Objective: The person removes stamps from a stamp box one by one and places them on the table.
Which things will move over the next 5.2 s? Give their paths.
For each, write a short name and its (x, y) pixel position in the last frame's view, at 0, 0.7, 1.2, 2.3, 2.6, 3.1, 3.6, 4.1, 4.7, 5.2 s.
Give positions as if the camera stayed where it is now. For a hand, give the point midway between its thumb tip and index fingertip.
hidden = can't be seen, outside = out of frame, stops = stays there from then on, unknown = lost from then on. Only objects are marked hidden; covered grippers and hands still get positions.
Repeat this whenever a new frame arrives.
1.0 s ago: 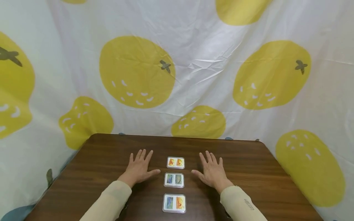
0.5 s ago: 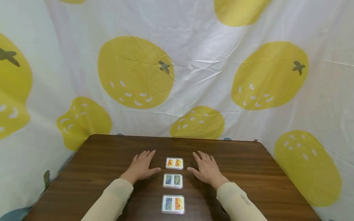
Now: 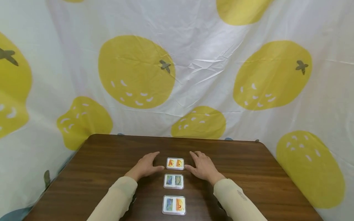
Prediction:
right hand: (189, 156) (183, 158) (181, 159) stops

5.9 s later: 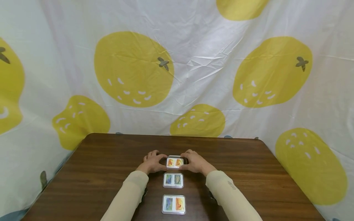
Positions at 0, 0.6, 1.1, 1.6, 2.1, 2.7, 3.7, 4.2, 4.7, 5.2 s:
clear plastic box lid: (176, 161) (188, 159) (198, 160) (208, 162) (214, 164) (216, 165) stops
right hand: (182, 158) (192, 157) (202, 157) (211, 159) (217, 161) (219, 162) (203, 152) (189, 152) (185, 154) (184, 156)

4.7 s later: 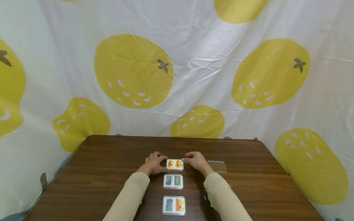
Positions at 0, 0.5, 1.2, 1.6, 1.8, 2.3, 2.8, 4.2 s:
orange and yellow stamp: (179, 165) (179, 165) (179, 164) (179, 164) (180, 163) (180, 163) (179, 163) (186, 160)

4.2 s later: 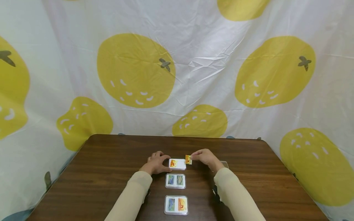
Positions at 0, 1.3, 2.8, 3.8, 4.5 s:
orange and yellow stamp: (189, 160) (197, 164) (198, 165) hidden hidden
right hand: (192, 155) (200, 159) (199, 158) (186, 156) (182, 156)

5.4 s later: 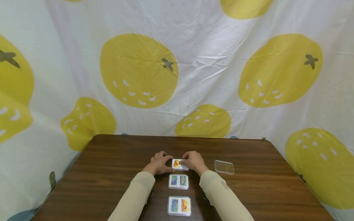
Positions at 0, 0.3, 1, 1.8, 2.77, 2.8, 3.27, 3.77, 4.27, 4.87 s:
orange and yellow stamp: (176, 163) (178, 163) (180, 161) (179, 160) (193, 161) (193, 161) (193, 165) stops
right hand: (183, 158) (183, 158) (185, 157) (183, 157) (197, 157) (197, 157) (197, 160) (196, 160) (196, 155) (201, 153)

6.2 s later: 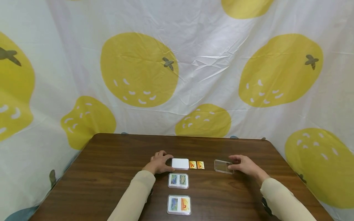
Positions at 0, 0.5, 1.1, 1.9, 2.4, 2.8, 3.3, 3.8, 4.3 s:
clear plastic box lid: (223, 166) (223, 167) (223, 166) (217, 163) (205, 159) (193, 159) (183, 161) (180, 161) (180, 163)
right hand: (227, 159) (227, 162) (226, 165) (221, 161) (209, 158) (197, 158) (188, 158) (185, 158) (186, 159)

